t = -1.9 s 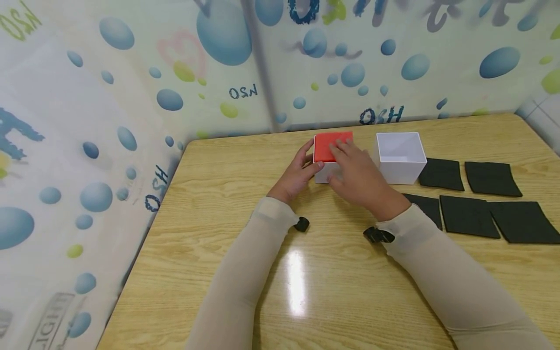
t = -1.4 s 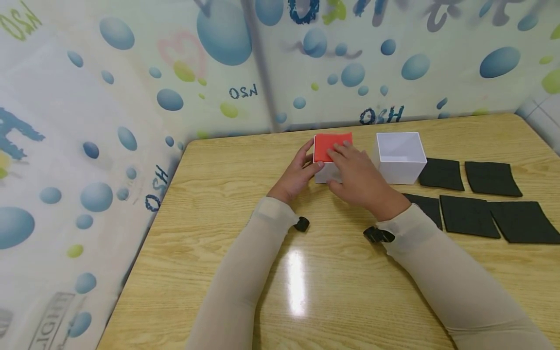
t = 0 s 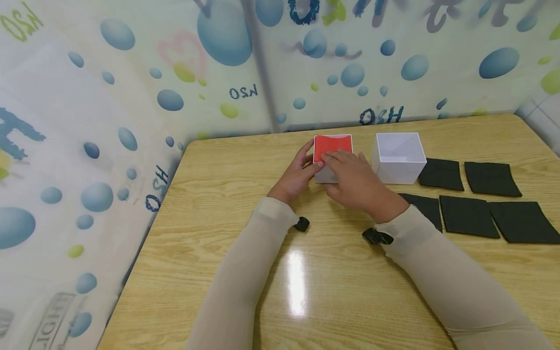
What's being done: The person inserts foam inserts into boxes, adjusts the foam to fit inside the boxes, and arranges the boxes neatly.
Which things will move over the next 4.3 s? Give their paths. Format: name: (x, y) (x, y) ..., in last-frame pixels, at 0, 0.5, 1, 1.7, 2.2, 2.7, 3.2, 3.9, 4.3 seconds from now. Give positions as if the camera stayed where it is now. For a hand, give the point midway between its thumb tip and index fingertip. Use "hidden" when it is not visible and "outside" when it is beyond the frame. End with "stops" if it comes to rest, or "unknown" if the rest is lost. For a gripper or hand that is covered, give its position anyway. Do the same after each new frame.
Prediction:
left hand: (315, 149) (315, 149) (315, 149) (315, 149) (315, 149) (315, 149) (314, 149) (297, 137) (323, 134)
right hand: (320, 172) (321, 174) (321, 175) (319, 176) (319, 175) (319, 174) (319, 172) (327, 172) (354, 179)

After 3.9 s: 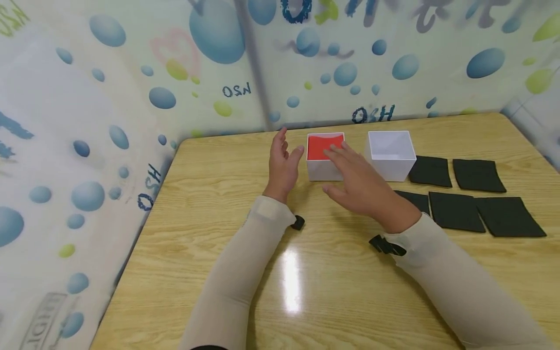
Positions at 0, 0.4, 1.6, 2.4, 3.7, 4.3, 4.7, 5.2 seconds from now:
black foam insert: (416, 202) (416, 202) (416, 202) (416, 202) (408, 205) (409, 191) (410, 180) (411, 163)
left hand: (290, 135) (316, 133) (381, 142) (372, 144) stops
right hand: (320, 170) (346, 177) (421, 174) (412, 200) (416, 210) (416, 193) (421, 180) (426, 164)

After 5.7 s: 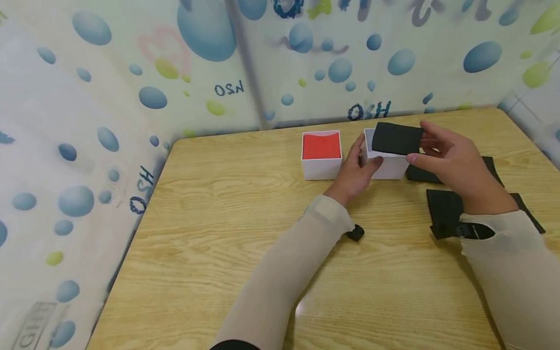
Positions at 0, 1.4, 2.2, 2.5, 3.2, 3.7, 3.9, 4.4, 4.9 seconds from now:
black foam insert: (397, 139) (389, 142) (387, 144) stops
right hand: (410, 137) (398, 137) (390, 152) (397, 143) (431, 145) (428, 159) (427, 163) (427, 166) (427, 171)

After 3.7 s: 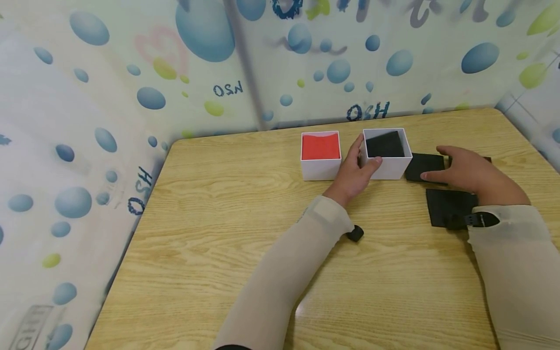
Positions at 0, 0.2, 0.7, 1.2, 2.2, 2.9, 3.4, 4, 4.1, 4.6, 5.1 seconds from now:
black foam insert: (425, 167) (425, 167) (425, 168) (425, 169) (427, 166) (437, 150) (439, 129) (403, 136) (398, 140) (389, 143) (388, 142)
right hand: (427, 159) (425, 163) (426, 166) (425, 171) (427, 165) (437, 145) (444, 124) (411, 132) (407, 133) (398, 137) (396, 138)

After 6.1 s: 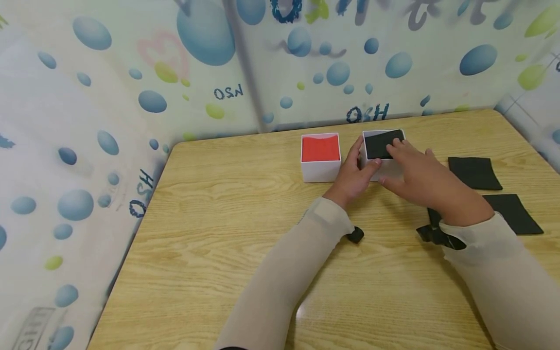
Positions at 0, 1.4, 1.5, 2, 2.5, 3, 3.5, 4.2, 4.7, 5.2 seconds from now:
black foam insert: (434, 216) (434, 216) (434, 216) (434, 216) (434, 216) (434, 216) (434, 216) (453, 211) (447, 210) (444, 192)
right hand: (380, 164) (374, 170) (374, 170) (380, 157) (394, 148) (413, 170) (452, 205) (456, 214) (453, 212) (449, 195)

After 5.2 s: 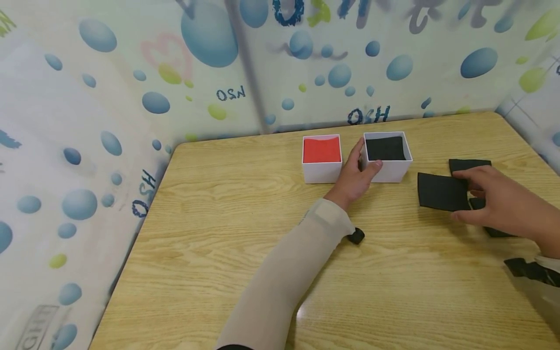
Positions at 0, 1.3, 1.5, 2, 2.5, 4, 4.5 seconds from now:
black foam insert: (443, 193) (396, 148) (392, 148) (385, 147) stops
right hand: (450, 196) (407, 147) (401, 144) (396, 141) (398, 141) (379, 171) (377, 172)

